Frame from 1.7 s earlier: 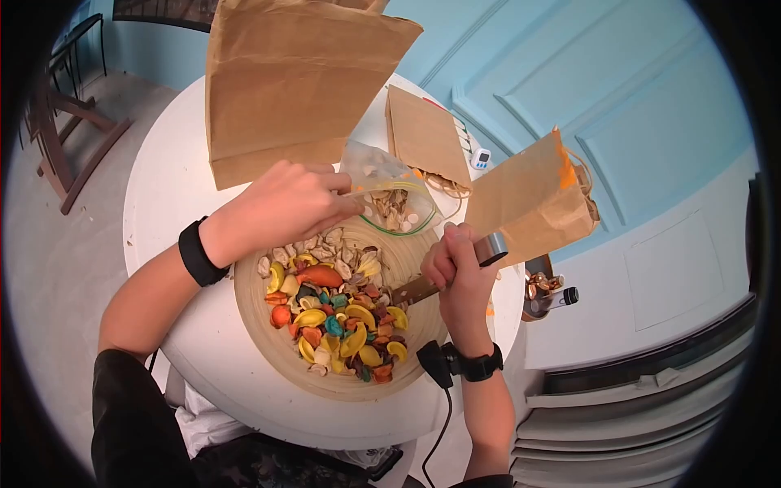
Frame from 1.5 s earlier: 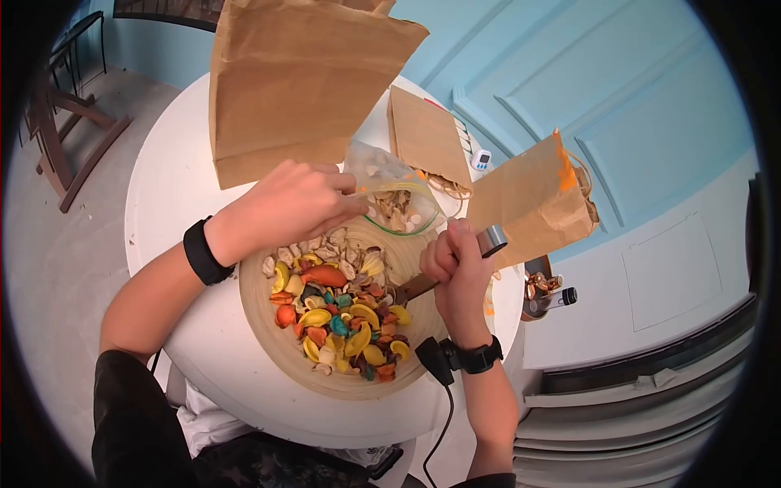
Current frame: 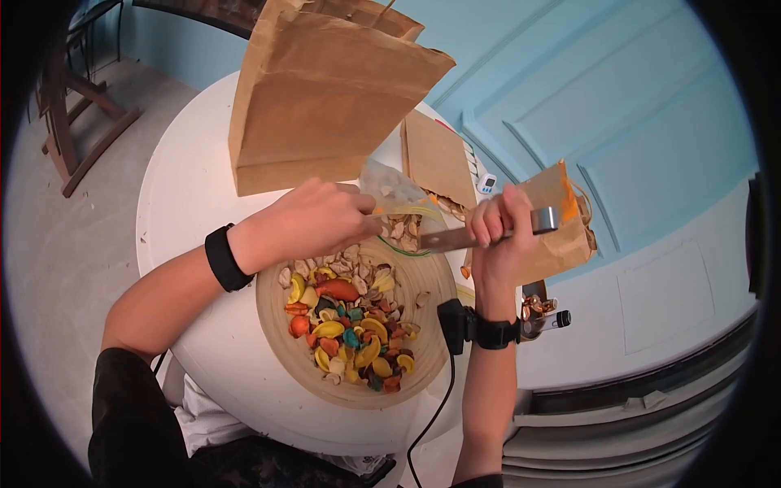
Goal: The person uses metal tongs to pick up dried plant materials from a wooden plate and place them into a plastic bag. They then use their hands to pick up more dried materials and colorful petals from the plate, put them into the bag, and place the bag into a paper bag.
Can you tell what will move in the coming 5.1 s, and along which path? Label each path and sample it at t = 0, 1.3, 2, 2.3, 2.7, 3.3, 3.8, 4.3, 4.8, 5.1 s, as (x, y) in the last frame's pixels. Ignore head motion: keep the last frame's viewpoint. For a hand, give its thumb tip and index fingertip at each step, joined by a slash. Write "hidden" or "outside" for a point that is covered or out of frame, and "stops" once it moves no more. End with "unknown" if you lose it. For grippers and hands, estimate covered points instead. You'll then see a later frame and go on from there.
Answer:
metal tongs: (483, 232) (445, 264) (488, 238) (474, 291) (469, 297) (468, 304) (506, 270) (486, 247) (445, 268) (444, 266)
left hand: (362, 239)/(372, 230) (362, 242)/(372, 230) (364, 234)/(374, 223) (370, 219)/(367, 210) (370, 223)/(366, 214) (369, 225)/(365, 216) (374, 224)/(361, 220) (366, 224)/(365, 215) (367, 227)/(368, 217) (373, 225)/(364, 219)
right hand: (512, 188)/(507, 219) (438, 218)/(439, 250) (528, 193)/(517, 223) (491, 240)/(492, 275) (484, 250)/(487, 291) (494, 253)/(499, 293) (559, 222)/(552, 266) (527, 198)/(521, 240) (456, 218)/(461, 255) (455, 215)/(460, 255)

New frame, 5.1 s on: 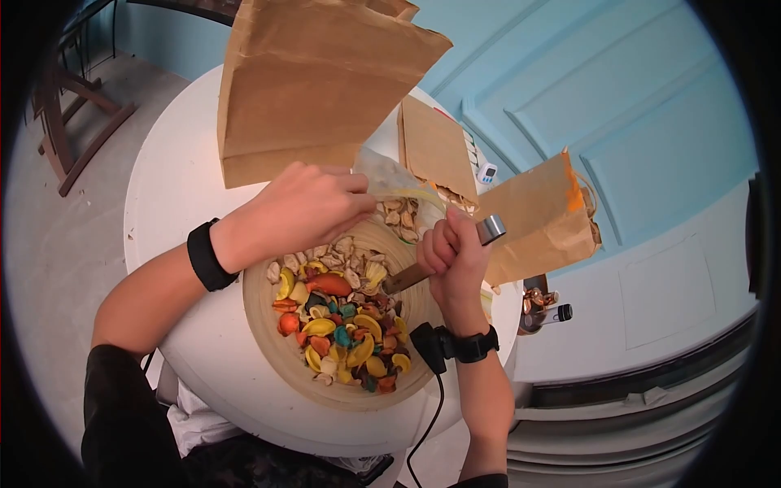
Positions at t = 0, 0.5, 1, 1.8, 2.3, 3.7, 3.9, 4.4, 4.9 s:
metal tongs: (442, 260) (489, 251) (475, 296) (488, 317) (431, 278) (452, 245) (425, 241) (384, 226) (379, 229)
clear plastic zip bag: (395, 198) (398, 198) (397, 198) (395, 200) (394, 200) (393, 196) (384, 183) (370, 167) (371, 166)
pale yellow dried petal: (376, 274) (405, 258) (367, 325) (343, 319) stops
left hand: (364, 216)/(355, 210) (357, 219)/(360, 209) (357, 222)/(364, 208) (357, 222)/(361, 211) (352, 223)/(357, 213) (361, 214)/(359, 203) (361, 207)/(358, 201) (355, 204)/(348, 201) (354, 199)/(346, 199)
right hand: (453, 206)/(458, 248) (532, 192)/(530, 240) (517, 241)/(516, 291) (492, 316)/(499, 335) (450, 217)/(464, 270) (476, 204)/(490, 212) (415, 201)/(440, 210) (358, 188)/(382, 203) (370, 177)/(378, 205)

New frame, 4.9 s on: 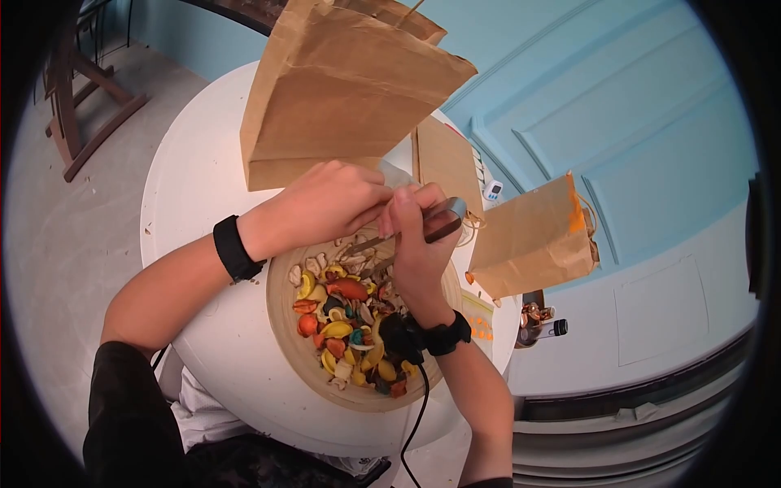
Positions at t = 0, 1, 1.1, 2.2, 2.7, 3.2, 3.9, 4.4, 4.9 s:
metal tongs: (405, 240) (420, 236) (431, 238) (407, 241) (428, 242) (488, 210) (433, 239) (434, 240) (444, 241)
clear plastic zip bag: (397, 181) (398, 182) (403, 190) (397, 179) (402, 189) (415, 202) (405, 195) stops
right hand: (399, 191)/(404, 218) (423, 181)/(427, 218) (443, 182)/(444, 214) (407, 187)/(412, 221) (431, 184)/(435, 222) (514, 154)/(511, 187) (434, 190)/(436, 224) (441, 185)/(439, 222) (455, 188)/(450, 218)

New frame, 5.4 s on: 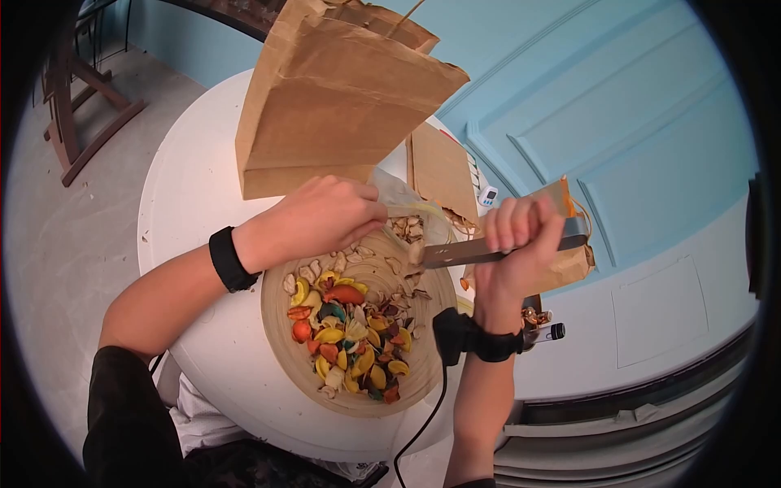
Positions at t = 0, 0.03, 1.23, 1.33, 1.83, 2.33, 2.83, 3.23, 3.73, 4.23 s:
metal tongs: (500, 246) (508, 244) (451, 269) (449, 270) (480, 263) (491, 261) (455, 260) (457, 262) (465, 265) (488, 273)
right hand: (540, 194)/(526, 229) (546, 191)/(532, 225) (457, 223)/(457, 256) (456, 222)/(456, 256) (505, 212)/(497, 239) (514, 212)/(509, 239) (458, 217)/(457, 239) (469, 212)/(465, 243) (475, 215)/(474, 249) (505, 225)/(500, 253)

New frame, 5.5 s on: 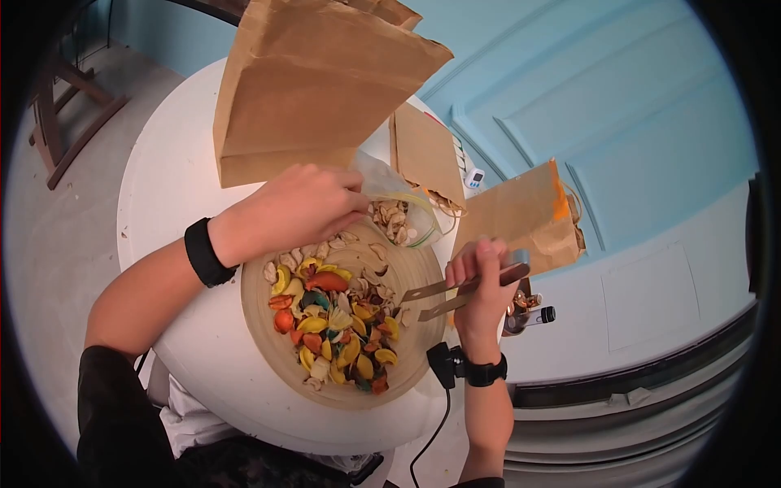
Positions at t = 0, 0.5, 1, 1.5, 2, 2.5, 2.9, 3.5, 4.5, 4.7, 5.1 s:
metal tongs: (466, 287) (452, 295) (463, 289) (482, 222) (420, 250) (430, 243) (434, 245) (433, 242) (480, 227) (466, 228) (444, 221)
left hand: (351, 219)/(356, 212) (356, 220)/(354, 214) (352, 220)/(355, 212) (353, 218)/(356, 211) (355, 219)/(353, 214) (353, 221)/(353, 215) (355, 221)/(351, 216) (355, 220)/(354, 215) (358, 214)/(359, 208) (359, 199)/(360, 194) (348, 203)/(353, 198)
right hand: (484, 237)/(485, 266) (454, 248)/(455, 284) (477, 238)/(473, 273) (513, 170)/(507, 201) (431, 198)/(427, 227) (444, 191)/(437, 221) (442, 191)/(437, 218) (446, 190)/(439, 219) (516, 180)/(502, 206) (472, 185)/(470, 219) (441, 179)/(438, 210)

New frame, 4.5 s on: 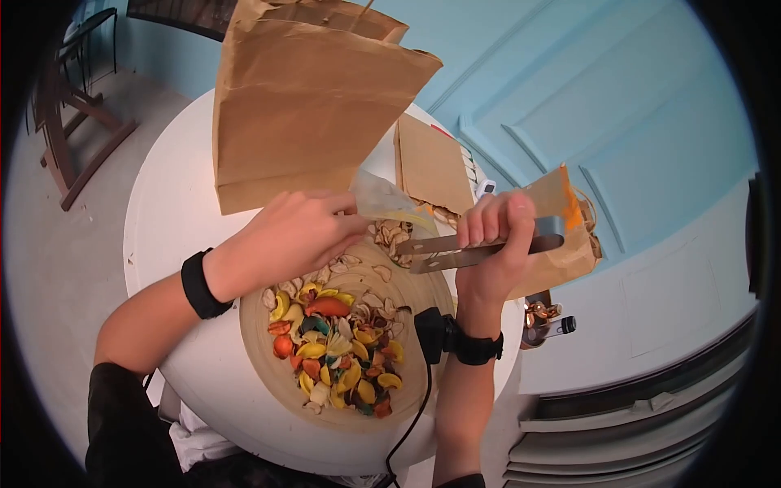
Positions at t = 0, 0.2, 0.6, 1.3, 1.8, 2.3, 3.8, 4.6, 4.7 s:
metal tongs: (478, 248) (465, 249) (444, 241) (489, 253) (506, 248) (480, 252) (438, 262) (459, 275) (456, 277)
clear plastic zip bag: (390, 220) (396, 216) (391, 212) (397, 221) (402, 235) (395, 230) (380, 222) (394, 234) (394, 235)
left hand: (353, 239)/(355, 232) (353, 223)/(355, 217) (343, 227)/(350, 221) (349, 232)/(359, 226) (348, 243)/(362, 234) (352, 254)/(369, 235) (341, 259)/(365, 239) stops
right hand: (516, 194)/(502, 223) (468, 202)/(468, 239) (438, 197)/(437, 230) (489, 200)/(484, 243) (522, 200)/(510, 226) (533, 191)/(478, 237) (478, 188)/(430, 255) (509, 216)/(463, 266) (508, 219)/(459, 269)

